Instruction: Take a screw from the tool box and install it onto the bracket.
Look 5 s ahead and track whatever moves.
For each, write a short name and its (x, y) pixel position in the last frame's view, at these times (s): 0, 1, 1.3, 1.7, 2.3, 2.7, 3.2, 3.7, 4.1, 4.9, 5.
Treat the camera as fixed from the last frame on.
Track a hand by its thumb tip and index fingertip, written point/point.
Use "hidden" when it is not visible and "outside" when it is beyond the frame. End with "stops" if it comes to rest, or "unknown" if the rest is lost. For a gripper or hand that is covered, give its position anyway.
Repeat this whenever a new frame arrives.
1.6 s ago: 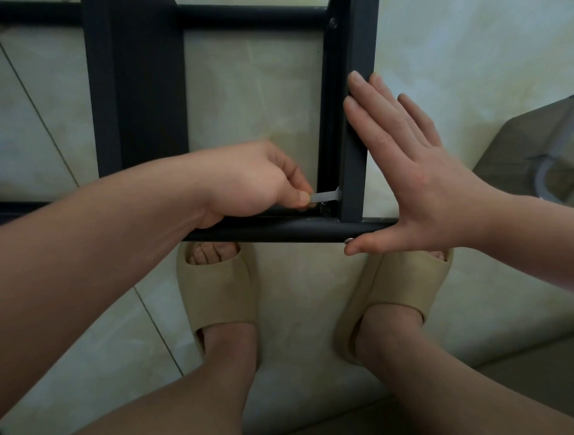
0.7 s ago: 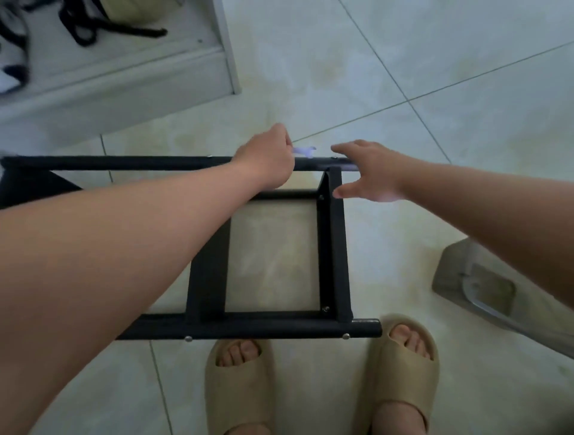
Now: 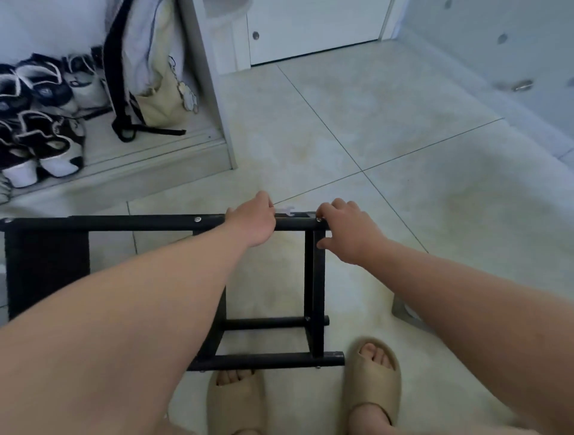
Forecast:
black metal shelf rack: (202, 296) outside outside outside (196, 421) stops
small silver wrench: (284, 211) outside outside outside (313, 430) (323, 427) (322, 427) (323, 420) (322, 425) stops
left hand: (265, 207)/(268, 209) outside outside outside (306, 422)/(314, 422) (318, 414)/(326, 417) (322, 413)/(324, 415) (316, 401)/(323, 409) (318, 406)/(323, 408) (311, 406)/(319, 414) (311, 407)/(318, 414)
right hand: (318, 241)/(320, 218) outside outside outside/(329, 376) outside/(340, 360) outside/(334, 357) stops

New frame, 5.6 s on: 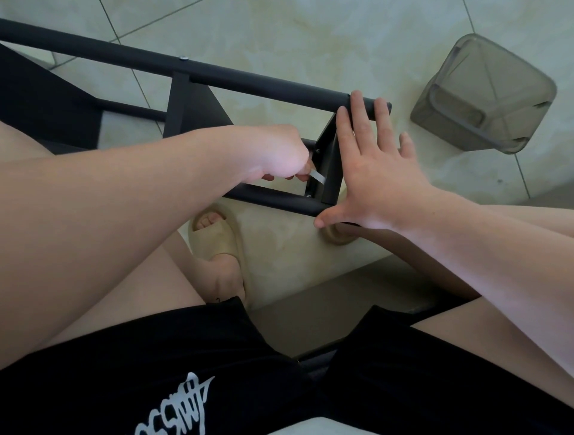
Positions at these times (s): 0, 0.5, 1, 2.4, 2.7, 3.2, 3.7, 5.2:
small silver wrench: (317, 176) (313, 183) (313, 189) (322, 165) (324, 162) (325, 162) (324, 167) (316, 178)
left hand: (305, 168)/(306, 175) (302, 179)/(303, 182) (299, 188)/(298, 188) (321, 144)/(329, 149) (324, 142)/(324, 150) (324, 145)/(329, 151) (324, 151)/(326, 159) (303, 169)/(310, 181)

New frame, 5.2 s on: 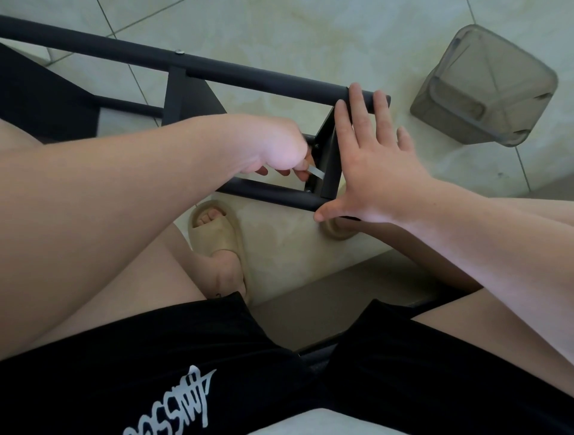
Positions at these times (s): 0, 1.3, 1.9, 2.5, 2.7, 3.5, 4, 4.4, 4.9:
small silver wrench: (316, 172) (320, 167) (323, 159) (325, 155) (324, 153) (323, 163) (320, 166) (318, 169) (315, 173)
left hand: (303, 163)/(309, 176) (316, 158)/(322, 162) (328, 137)/(327, 142) (325, 141)/(327, 139) (321, 136)/(327, 140) (319, 150)/(324, 156) (314, 154)/(318, 160) (308, 157)/(313, 161) (302, 165)/(309, 173)

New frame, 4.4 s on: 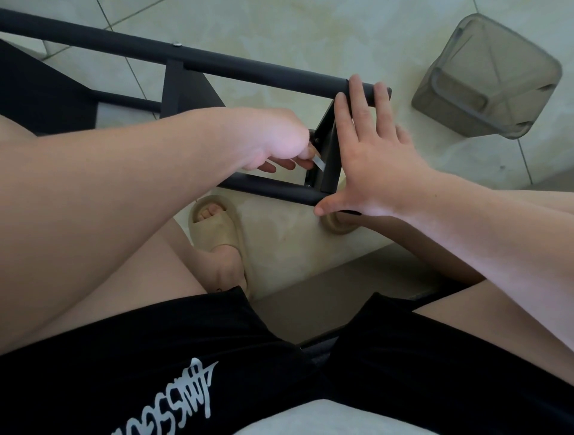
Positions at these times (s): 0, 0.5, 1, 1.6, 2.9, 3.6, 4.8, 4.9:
black metal shelf rack: (187, 91) (187, 91) (187, 91) (179, 79) (166, 41) outside (194, 4) (194, 4)
small silver wrench: (318, 162) (316, 167) (314, 171) (301, 147) outside (280, 51) (296, 77) (292, 68)
left hand: (309, 150)/(313, 154) (303, 158)/(310, 166) (300, 167)/(306, 173) (281, 132)/(279, 137) outside (258, 53)/(261, 47) (290, 77)/(292, 74) (292, 68)/(293, 63)
right hand: (311, 211)/(341, 91) (310, 211)/(342, 92) (311, 210)/(344, 92) (317, 193)/(340, 82) (314, 11)/outside (326, 53)/(320, 36) (299, 98)/(290, 20) (300, 100)/(289, 20)

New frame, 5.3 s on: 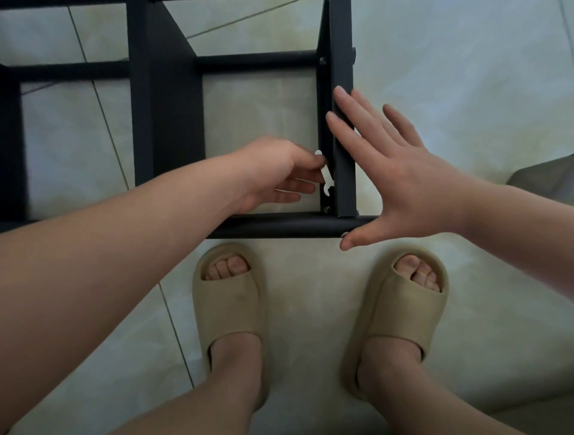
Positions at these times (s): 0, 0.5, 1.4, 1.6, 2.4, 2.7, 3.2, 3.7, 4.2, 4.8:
small silver wrench: (326, 175) (329, 169) (330, 177) (329, 169) (329, 177) (327, 181) (322, 189) (319, 198) (320, 202) (326, 188)
left hand: (324, 160)/(325, 165) (325, 159)/(328, 161) (328, 167)/(332, 175) (329, 159)/(330, 166) (327, 169)/(330, 177) (324, 172)/(325, 179) (310, 182)/(312, 187) (301, 200)/(307, 204) (304, 207)/(307, 215) (327, 172)/(328, 180)

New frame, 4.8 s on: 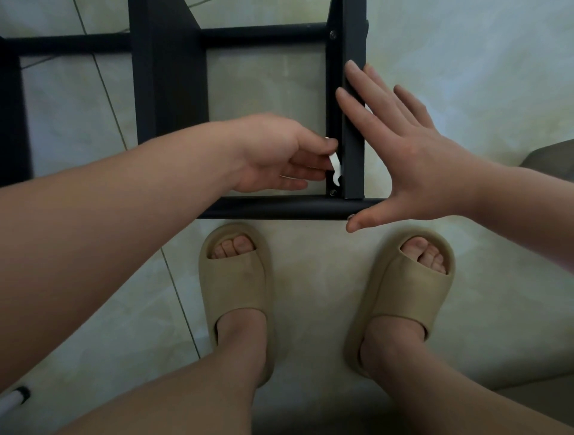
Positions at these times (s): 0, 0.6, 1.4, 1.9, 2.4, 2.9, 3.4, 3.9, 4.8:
small silver wrench: (335, 165) (336, 158) (336, 145) (337, 156) (336, 160) (333, 164) (330, 170) (329, 178) (323, 184)
left hand: (337, 148)/(337, 157) (335, 145)/(334, 148) (334, 133)/(335, 142) (335, 149)/(339, 156) (334, 152)/(335, 159) (325, 158)/(326, 163) (314, 168)/(319, 172) (311, 179)/(315, 184) (312, 168)/(320, 169)

